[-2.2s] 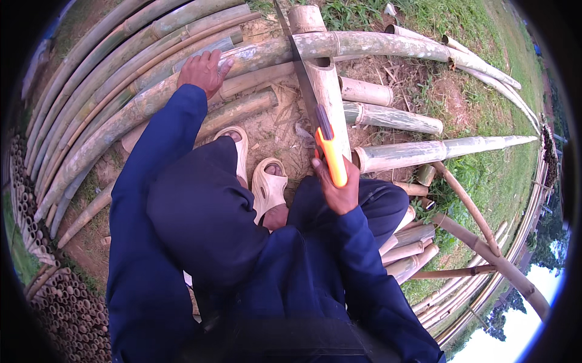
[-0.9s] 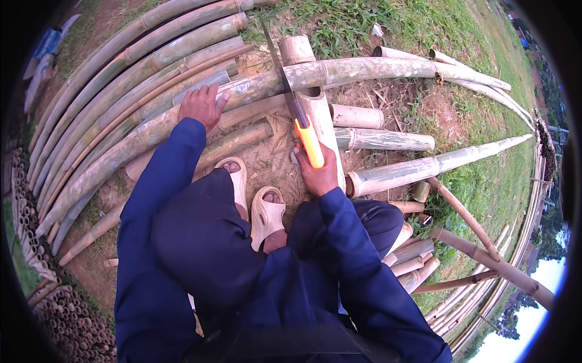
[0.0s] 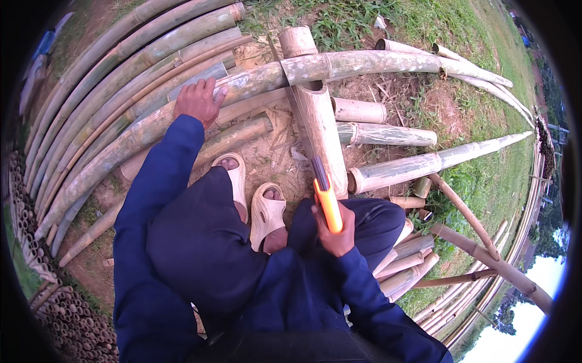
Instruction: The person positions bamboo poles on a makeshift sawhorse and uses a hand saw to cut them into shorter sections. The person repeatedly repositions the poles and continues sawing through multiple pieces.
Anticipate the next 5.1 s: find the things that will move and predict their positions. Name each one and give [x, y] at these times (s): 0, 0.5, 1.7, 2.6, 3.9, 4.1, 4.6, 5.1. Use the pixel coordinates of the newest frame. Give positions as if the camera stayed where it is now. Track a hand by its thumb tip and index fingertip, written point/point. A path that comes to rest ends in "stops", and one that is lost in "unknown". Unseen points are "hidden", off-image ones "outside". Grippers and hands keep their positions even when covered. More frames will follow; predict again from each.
hand saw with orange handle: [311, 148] [314, 158] [297, 92] [300, 121] [320, 168] [298, 95] [302, 123] [327, 177]
long bamboo pole: [355, 63] [360, 63] [363, 61] [360, 62] [359, 61] [366, 61] [365, 58] [415, 59]
left hand: [225, 90]/[211, 85] [224, 89]/[212, 81] [227, 86]/[213, 82] [226, 86]/[212, 81] [224, 86]/[209, 84] [226, 84]/[212, 81] [228, 93]/[210, 80] [205, 102]/[198, 72]
right hand: [314, 207]/[317, 196] [317, 217]/[320, 205] [298, 139]/[306, 146] [295, 177]/[299, 175] [325, 227]/[330, 213] [302, 143]/[308, 149] [308, 173]/[313, 171] [335, 250]/[340, 237]

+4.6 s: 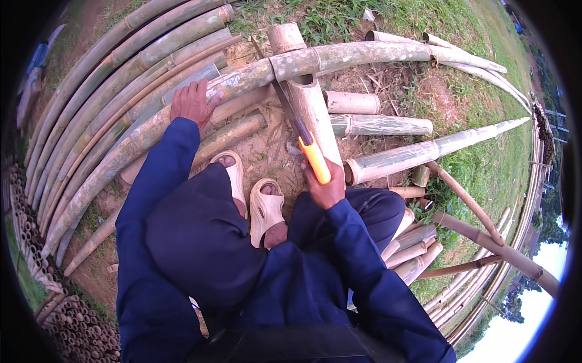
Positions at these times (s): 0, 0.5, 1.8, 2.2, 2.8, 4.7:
hand saw with orange handle: [296, 118] [322, 167] [409, 134] [373, 136] [367, 138] [370, 147]
long bamboo pole: [355, 53] [405, 50] [405, 50] [418, 51] [415, 50] [266, 68]
mottled bamboo section: [136, 145] [129, 146] [222, 147] stops
dry brown plant strip: [433, 61] [433, 61] [433, 61] [433, 61] [433, 61] [425, 147]
left hand: [222, 93]/[204, 82] [200, 104]/[191, 74] [190, 31]/[188, 17] [312, 73]/[310, 41] [311, 74]/[310, 46] [121, 164]/[110, 145]
right hand: [304, 166]/[309, 165] [335, 241]/[339, 228] [366, 173]/[377, 169] [332, 177]/[341, 167] [324, 175]/[334, 163] [482, 247]/[484, 243]

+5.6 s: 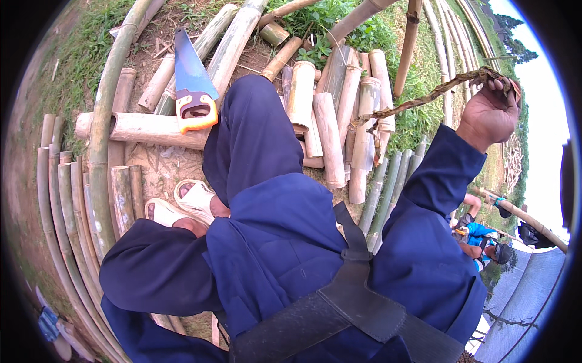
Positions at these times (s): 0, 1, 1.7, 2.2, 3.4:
long bamboo pole: [100, 127] [101, 43] [80, 184] [106, 232] [104, 233]
left hand: [109, 268]/[97, 268] [119, 149]/[99, 148] [126, 262]/[105, 256] [153, 329]/[142, 336] [120, 169]/[104, 167]
right hand: [509, 92]/[511, 84] [253, 123]/[260, 88] [263, 124]/[268, 88] [247, 124]/[240, 88] [230, 130]/[224, 100]

